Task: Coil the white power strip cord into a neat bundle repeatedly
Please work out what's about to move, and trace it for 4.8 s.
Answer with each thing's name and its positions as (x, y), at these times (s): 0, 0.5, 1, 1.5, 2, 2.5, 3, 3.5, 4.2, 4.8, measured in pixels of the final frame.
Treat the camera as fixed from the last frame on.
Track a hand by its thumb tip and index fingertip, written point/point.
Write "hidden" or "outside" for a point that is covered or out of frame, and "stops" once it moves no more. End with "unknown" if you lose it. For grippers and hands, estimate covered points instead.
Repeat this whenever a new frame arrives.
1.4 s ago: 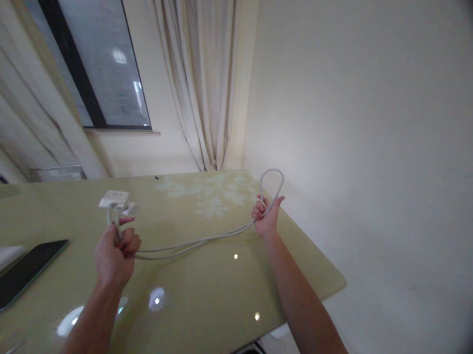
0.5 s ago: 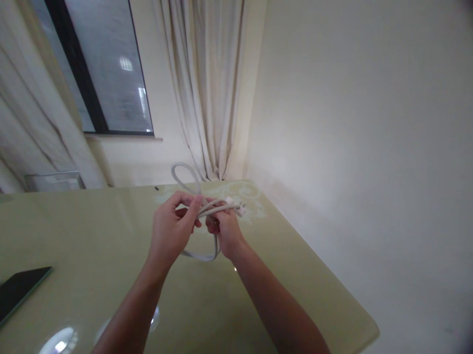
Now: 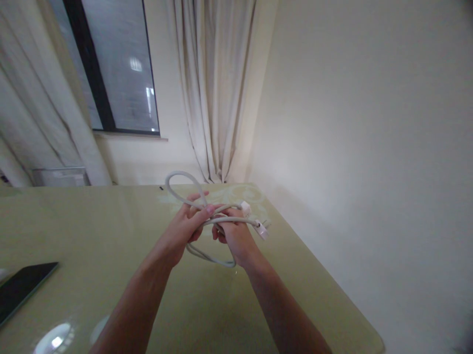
white power strip with cord: (214, 218) (195, 210) (194, 216) (198, 227) (198, 230) (198, 249) (223, 217) (257, 224) (219, 208) (244, 208)
left hand: (214, 206)/(210, 199) (203, 198)/(193, 203) (215, 209)/(198, 217) (204, 207)/(189, 210) (196, 207)/(184, 209) (186, 188)/(181, 204) (166, 197)/(168, 198) (123, 202)/(105, 208) (185, 213)/(165, 210) (231, 233)/(216, 234)
right hand: (211, 215)/(203, 216) (195, 228)/(194, 203) (217, 224)/(211, 190) (219, 234)/(203, 197) (217, 240)/(197, 202) (211, 228)/(203, 225) (226, 212)/(216, 218) (277, 216)/(265, 219) (232, 197)/(228, 209) (249, 197)/(245, 218)

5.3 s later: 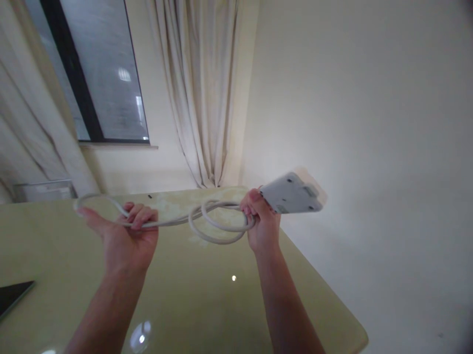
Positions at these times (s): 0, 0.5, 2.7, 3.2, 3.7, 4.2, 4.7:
white power strip with cord: (229, 208) (208, 238) (190, 221) (197, 218) (202, 223) (205, 213) (188, 219)
left hand: (93, 201)/(131, 207) (161, 206)/(167, 202) unknown

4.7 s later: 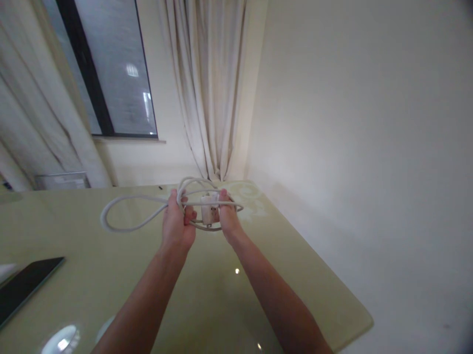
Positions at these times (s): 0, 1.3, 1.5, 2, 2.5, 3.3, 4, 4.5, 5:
white power strip with cord: (201, 206) (200, 235) (212, 246) (210, 252) (219, 248) (223, 226) (250, 216) (254, 211) (254, 211)
left hand: (177, 189)/(183, 195) (202, 237)/(199, 243) (211, 253)/(197, 248) (193, 216)/(180, 230) (191, 255)/(196, 229) (207, 204)/(208, 208) (229, 223)/(220, 210) (222, 217)/(220, 214) (196, 253)/(181, 271)
right hand: (215, 191)/(209, 192) (219, 210)/(232, 205) (216, 220)/(233, 220) (206, 247)/(226, 248) (224, 230)/(238, 225) (227, 201)/(233, 215) (252, 199)/(255, 199) (244, 204)/(242, 207) (225, 234)/(230, 244)

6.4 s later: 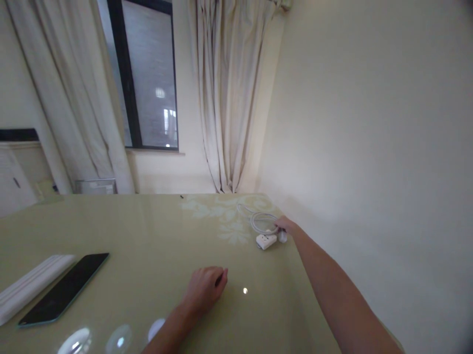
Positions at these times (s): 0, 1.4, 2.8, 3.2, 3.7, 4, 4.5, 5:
white power strip with cord: hidden (209, 232) (230, 196) (239, 232) (227, 238) (213, 241) (220, 222) (209, 219)
left hand: (226, 271)/(218, 286) (179, 194)/(192, 199) (152, 206)/(160, 193) (222, 213)/(227, 216) (226, 215)/(223, 231) (214, 219)/(212, 235) (194, 201)/(196, 207) (231, 214)/(227, 217)

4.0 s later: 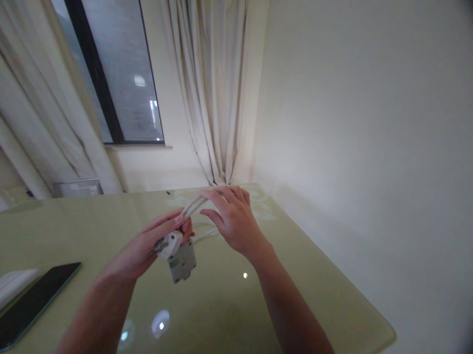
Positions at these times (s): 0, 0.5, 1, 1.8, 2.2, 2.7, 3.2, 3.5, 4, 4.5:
white power strip with cord: (186, 244) (195, 221) (181, 219) (192, 230) (185, 225) (180, 212) (189, 212) (192, 213) (174, 241) (199, 259)
left hand: (187, 219)/(187, 236) (157, 200)/(164, 207) (207, 211)/(206, 214) (121, 197)/(132, 191) (163, 200)/(173, 199) (203, 217)/(210, 229) (202, 207)/(200, 228) (211, 213)/(204, 199) (169, 196)/(167, 192) (175, 206)/(173, 210)
right hand: (201, 211)/(200, 194) (216, 191)/(210, 205) (206, 194)/(196, 200) (299, 170)/(287, 170) (210, 199)/(204, 210) (206, 194)/(205, 223) (205, 196)/(209, 209) (209, 194)/(213, 194) (199, 213)/(189, 207) (202, 240)/(195, 222)

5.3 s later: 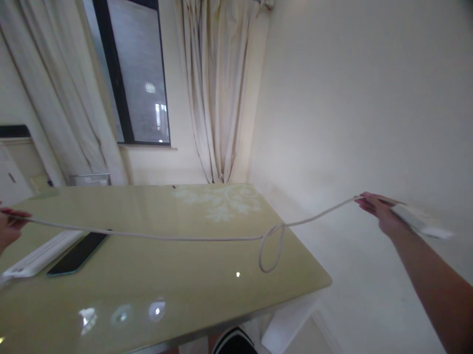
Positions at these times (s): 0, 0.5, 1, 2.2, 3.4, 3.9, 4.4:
white power strip with cord: (255, 237) (224, 262) (220, 217) (205, 220) (194, 231) (207, 211) (213, 234)
right hand: (364, 190)/(370, 195) (271, 150)/(268, 152) unknown

